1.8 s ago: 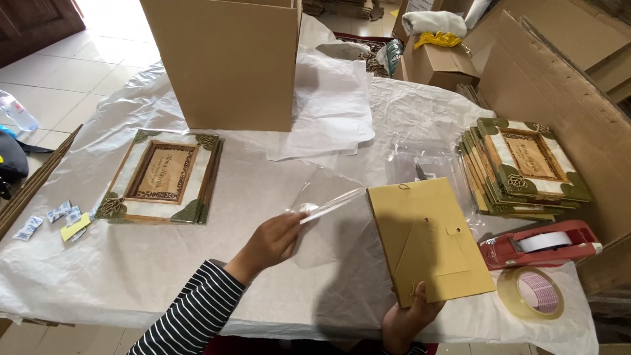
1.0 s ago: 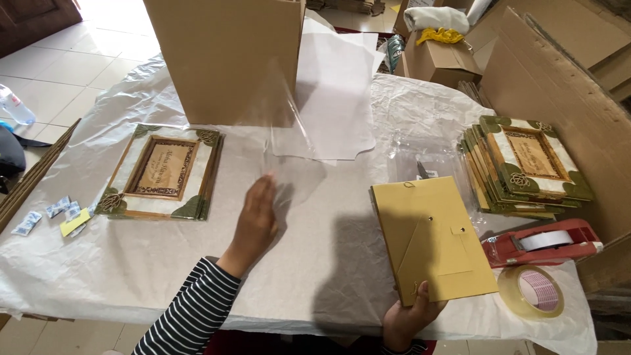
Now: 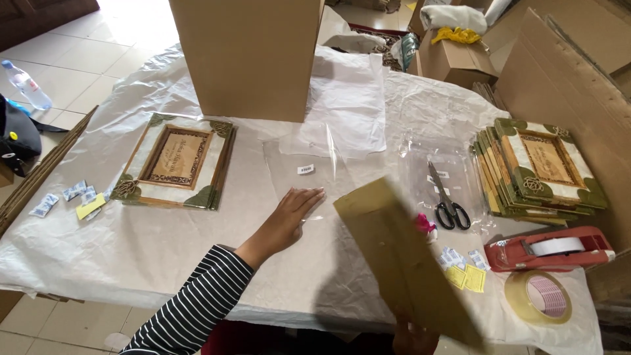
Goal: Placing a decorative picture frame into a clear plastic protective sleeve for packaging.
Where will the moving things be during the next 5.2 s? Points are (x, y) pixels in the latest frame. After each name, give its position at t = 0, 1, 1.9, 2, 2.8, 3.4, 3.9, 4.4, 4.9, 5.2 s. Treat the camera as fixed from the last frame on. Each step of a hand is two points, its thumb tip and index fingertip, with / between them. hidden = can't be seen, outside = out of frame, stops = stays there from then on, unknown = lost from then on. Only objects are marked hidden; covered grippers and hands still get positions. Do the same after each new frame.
decorative picture frame: (406, 261) (356, 275) (355, 272) (359, 269) (370, 259) (370, 257) (365, 252) stops
left hand: (293, 220)/(324, 196) (317, 229)/(324, 199) (288, 224)/(320, 195) (288, 223)/(321, 196) (288, 226)/(325, 204) (298, 216)/(302, 201) (298, 209)/(302, 206) (301, 216)/(304, 207) (295, 222)/(302, 209) (291, 222)/(297, 208)
right hand: (397, 307)/(434, 300) (399, 327)/(395, 308) (390, 325)/(397, 300) (388, 319)/(395, 297) (388, 307)/(397, 293) (389, 301)/(394, 286) (380, 296)/(388, 278) (380, 298)/(390, 280) stops

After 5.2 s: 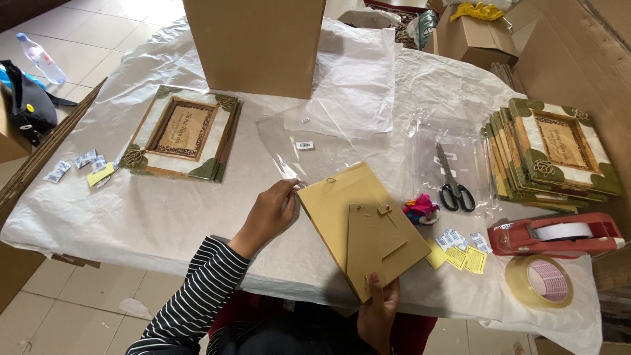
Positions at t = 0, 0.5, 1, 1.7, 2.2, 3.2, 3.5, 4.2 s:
decorative picture frame: (364, 228) (364, 226) (364, 223) (359, 222) (359, 222) (358, 222) (362, 220) (357, 216)
left hand: (292, 195)/(299, 181) (294, 196)/(299, 184) (292, 195)/(296, 182) (286, 193)/(291, 179) (286, 193)/(289, 186) (292, 201)/(303, 195) (301, 203)/(307, 197) (282, 171)/(297, 182)
right hand: (376, 275)/(387, 259) (374, 275)/(386, 258) (369, 275)/(385, 258) (368, 273)/(380, 256) (367, 272)/(379, 256) (371, 268)/(383, 250) (374, 265)/(385, 248) (369, 265)/(380, 247)

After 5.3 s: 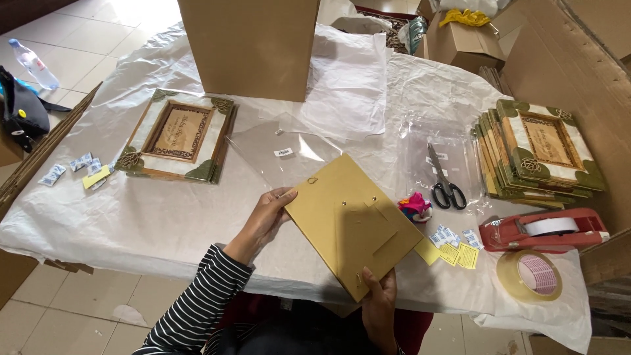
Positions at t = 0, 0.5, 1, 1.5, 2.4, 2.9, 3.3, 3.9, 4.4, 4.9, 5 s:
left hand: (295, 193)/(302, 191) (290, 193)/(299, 198) (288, 195)/(299, 200) (293, 197)/(296, 199) (284, 193)/(295, 199) (286, 201)/(281, 186) (287, 195)/(282, 187) (280, 198)/(279, 191) (276, 196)/(273, 190) stops
right hand: (367, 270)/(376, 252) (376, 275)/(384, 257) (383, 270)/(390, 252) (376, 267)/(386, 249) (379, 265)/(383, 252) (379, 261)/(381, 248) (378, 263)/(379, 251) (371, 265)/(375, 249) stops

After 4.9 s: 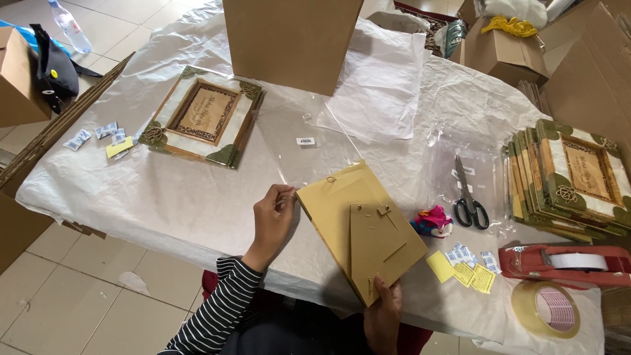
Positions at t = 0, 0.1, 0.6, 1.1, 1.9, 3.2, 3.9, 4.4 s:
left hand: (293, 194)/(294, 190) (292, 195)/(295, 191) (293, 196)/(295, 190) (292, 196)/(294, 189) (295, 199)/(296, 189) (298, 200)/(300, 192) (298, 200)/(297, 190) (301, 205)/(301, 191)

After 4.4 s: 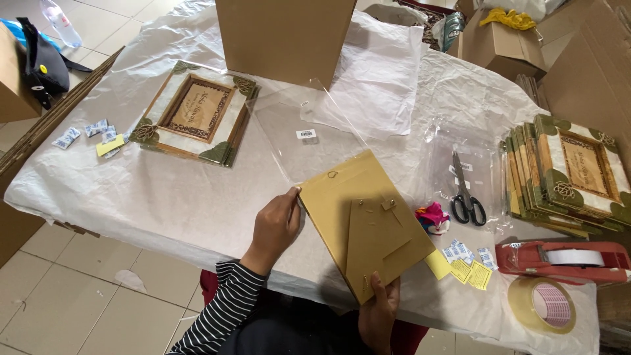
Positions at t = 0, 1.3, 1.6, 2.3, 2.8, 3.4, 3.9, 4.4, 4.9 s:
decorative picture frame: (366, 223) (391, 239) (369, 229) (361, 190) stops
clear plastic sleeve with barcode label: (308, 134) (402, 74) (373, 74) (422, 66) (430, 87) (424, 92) (421, 92) stops
left hand: (297, 203)/(296, 189) (314, 189)/(340, 157) (331, 158)/(345, 141) (325, 147)/(334, 136) (317, 146)/(332, 150) (309, 155)/(319, 133) (308, 154)/(324, 149) (311, 160)/(326, 160) (317, 148)/(335, 153)
right hand: (377, 274)/(389, 256) (392, 305)/(419, 299) (373, 294)/(380, 282) (389, 235)/(409, 220) (417, 186)/(425, 173) (427, 193)/(413, 187) (428, 199)/(417, 185) (430, 194)/(414, 200) (427, 193)/(414, 203)

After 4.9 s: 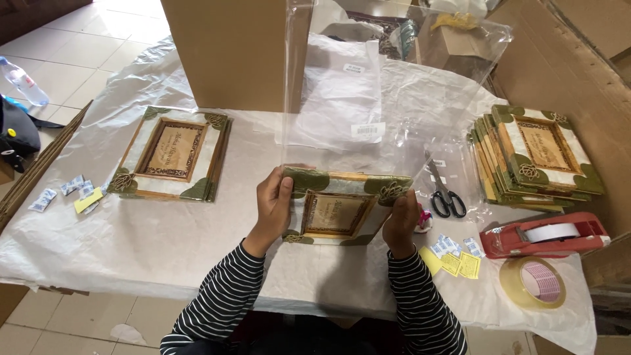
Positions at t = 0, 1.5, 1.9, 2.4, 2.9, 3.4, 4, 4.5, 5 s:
clear plastic sleeve with barcode label: (375, 108) (368, 124) (366, 132) (364, 139) (361, 150) (358, 167) (352, 168) (349, 177) (346, 182)
left hand: (290, 173)/(308, 174) (288, 195)/(301, 177) (289, 192)/(296, 178) (291, 189)/(295, 172) (301, 199)/(310, 194) (303, 217)/(298, 224) (300, 221)/(287, 227) (299, 233)/(301, 226) (298, 237)/(305, 225)
right hand: (403, 197)/(393, 207) (401, 207)/(386, 210) (402, 210)/(387, 217) (401, 212)/(387, 218) (397, 217)/(382, 213) (387, 226)/(377, 227) (383, 223)/(375, 224) (378, 228)/(373, 229) (373, 232)/(373, 238)

